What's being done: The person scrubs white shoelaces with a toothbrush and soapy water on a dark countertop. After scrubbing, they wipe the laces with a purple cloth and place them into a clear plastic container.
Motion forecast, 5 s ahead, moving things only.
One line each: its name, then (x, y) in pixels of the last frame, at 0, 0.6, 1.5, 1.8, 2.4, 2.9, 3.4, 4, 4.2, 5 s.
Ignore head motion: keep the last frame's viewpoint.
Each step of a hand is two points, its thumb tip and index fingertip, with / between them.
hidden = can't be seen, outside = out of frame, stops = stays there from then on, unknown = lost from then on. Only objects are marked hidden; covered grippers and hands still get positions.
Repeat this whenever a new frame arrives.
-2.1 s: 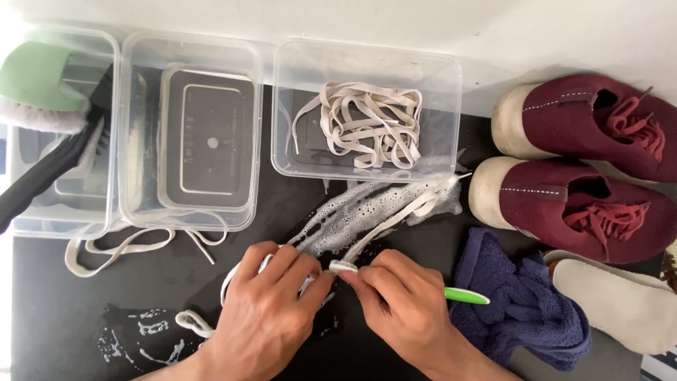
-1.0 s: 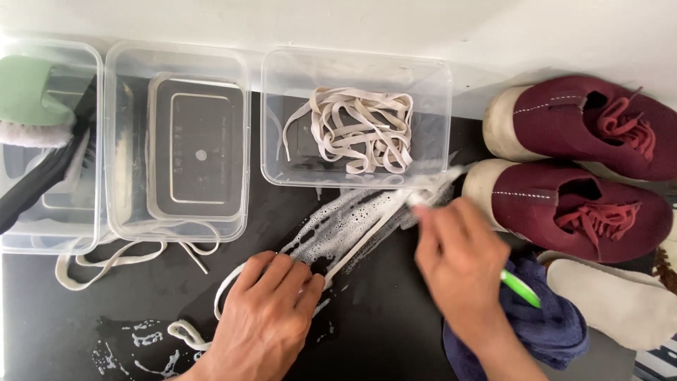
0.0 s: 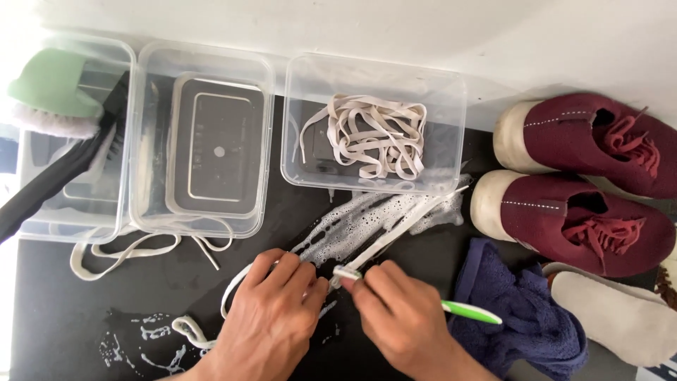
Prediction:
green and white toothbrush: (449, 307) (444, 303) (505, 290) (486, 302) (459, 303) (474, 292) (447, 295) (446, 292) (464, 288) (492, 284)
left hand: (306, 291)/(314, 288) (308, 291)/(312, 288) (299, 290)/(311, 290) (309, 290)/(317, 292) (323, 274)/(325, 287) (317, 277)/(331, 272) (329, 264)/(328, 272) (312, 263)/(325, 271) (296, 273)/(323, 269) (290, 278)/(317, 275)
right hand: (349, 281)/(361, 291) (348, 285)/(360, 293) (423, 215)/(427, 227) (385, 246)/(411, 276) (354, 273)/(385, 303) (375, 248)/(404, 279) (349, 263)/(372, 291) (348, 265)/(372, 294) (369, 255)/(374, 258) (403, 220)/(421, 246)

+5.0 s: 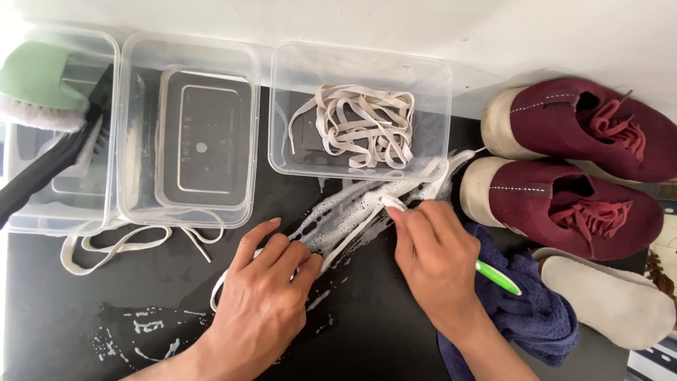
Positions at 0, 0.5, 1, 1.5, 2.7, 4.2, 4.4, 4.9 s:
green and white toothbrush: (481, 268) (480, 271) (487, 269) (495, 272) (445, 284) (469, 290) (444, 300) (479, 276)
white shoelace: (344, 244) (344, 244) (345, 245) (341, 252) (357, 240) (345, 247) (359, 236) (353, 239)
left hand: (282, 269)/(309, 265) (284, 269)/(309, 267) (288, 268)/(309, 265) (278, 289)/(290, 293) (320, 263)/(321, 266) (312, 259)/(319, 266) (312, 259)/(318, 264) (312, 258)/(316, 270)
right hand: (393, 208)/(411, 234) (386, 216)/(410, 239) (403, 201)/(422, 233) (417, 196)/(435, 229) (347, 257)/(371, 288) (365, 250)/(381, 269) (338, 270)/(361, 302) (392, 234)/(387, 227)

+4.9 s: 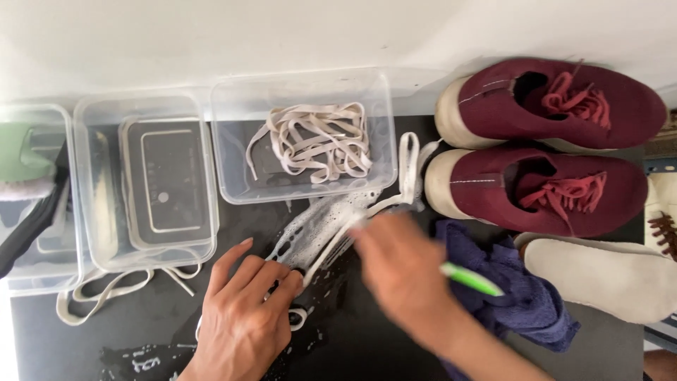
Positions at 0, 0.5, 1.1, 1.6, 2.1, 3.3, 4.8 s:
green and white toothbrush: (452, 271) (416, 294) (434, 297) (463, 277) (450, 280) (448, 275) (412, 284)
white shoelace: (326, 251) (330, 240) (339, 245) (328, 259) (323, 258) (329, 258) (330, 246)
left hand: (286, 276)/(292, 287) (287, 276)/(291, 286) (283, 278)/(289, 286) (264, 290)/(289, 288) (295, 280)/(289, 288) (292, 310)/(312, 296) (291, 280)/(286, 287)
right hand: (360, 240)/(357, 234) (313, 272)/(332, 293) (330, 273)/(333, 269) (374, 215)/(391, 238) (355, 227)/(373, 259) (348, 232)/(373, 265) (313, 269)/(340, 293)

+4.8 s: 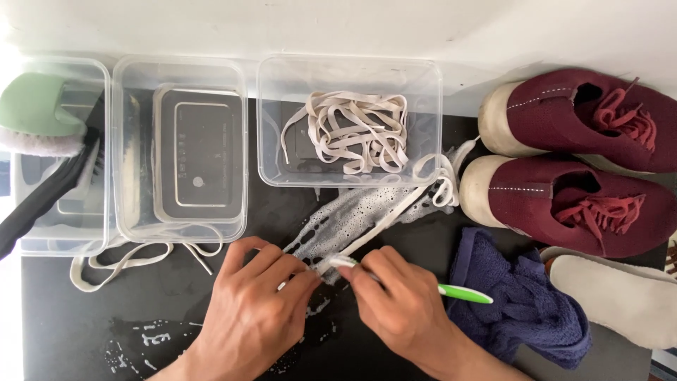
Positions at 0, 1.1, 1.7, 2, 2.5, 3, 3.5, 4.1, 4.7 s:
green and white toothbrush: (445, 290) (478, 287) (427, 303) (455, 283) (449, 290) (459, 289) (480, 279) (459, 283) (465, 296)
white shoelace: (360, 242) (345, 252) (353, 248) (341, 259) (336, 260) (341, 263) (352, 249) (369, 242) (370, 238)
left hand: (318, 272)/(312, 279) (313, 283)/(304, 297) (321, 276)/(314, 283) (292, 278)/(303, 293) (287, 282)/(300, 291) (345, 293)/(335, 269) (301, 275)/(324, 279) (339, 270)/(330, 275) (322, 267)/(321, 282)
right hand: (343, 264)/(368, 291) (377, 231)/(394, 249) (334, 278)/(338, 284) (361, 246)/(364, 238) (355, 266)/(353, 256) (356, 253)/(377, 272) (377, 235)/(393, 247) (351, 261)/(379, 285) (361, 264)/(382, 280)

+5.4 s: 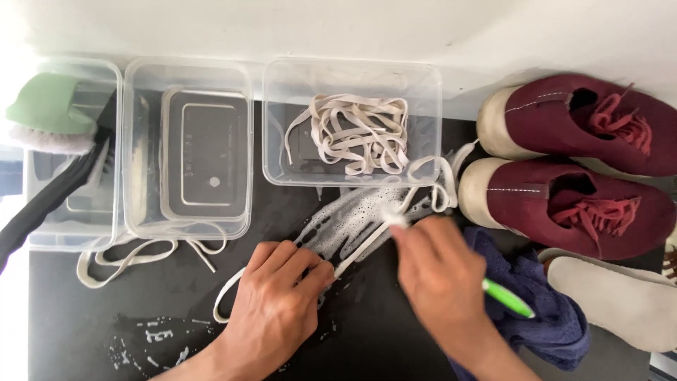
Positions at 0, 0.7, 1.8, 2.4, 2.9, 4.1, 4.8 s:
green and white toothbrush: (491, 288) (463, 294) (477, 285) (488, 282) (445, 299) (460, 284) (455, 283)
white shoelace: (361, 248) (372, 238) (350, 253) (353, 249) (358, 242) (369, 234) (341, 252)
left hand: (317, 264)/(321, 281) (317, 267)/(318, 284) (312, 273)/(316, 284) (319, 274)/(319, 280) (314, 271)/(315, 283) (307, 272)/(322, 268) (290, 275)/(309, 286)
right hand: (396, 230)/(402, 236) (358, 260)/(375, 273) (383, 226)/(400, 255) (397, 211)/(412, 242) (343, 266)/(358, 278) (358, 244)/(386, 278) (355, 254)/(373, 270)

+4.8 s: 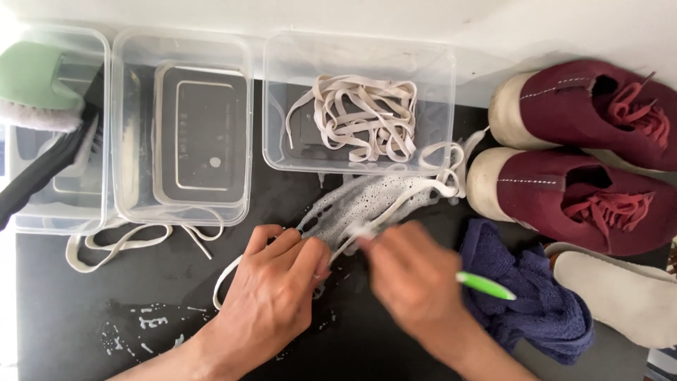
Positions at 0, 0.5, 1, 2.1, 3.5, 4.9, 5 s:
green and white toothbrush: (465, 278) (447, 295) (493, 273) (492, 278) (503, 277) (509, 276) (508, 276)
white shoelace: (347, 242) (363, 232) (357, 239) stops
left hand: (293, 264)/(312, 276) (310, 261)/(308, 280) (311, 274)/(318, 272) (289, 273)/(311, 281) (312, 275)/(308, 283) (306, 293)/(275, 304) (305, 302)/(270, 313)
right hand: (362, 245)/(380, 262) (337, 266)/(358, 290) (389, 214)/(414, 246) (395, 216)/(418, 252) (401, 211)/(422, 247) (408, 207)/(428, 243) (407, 208)/(428, 244)

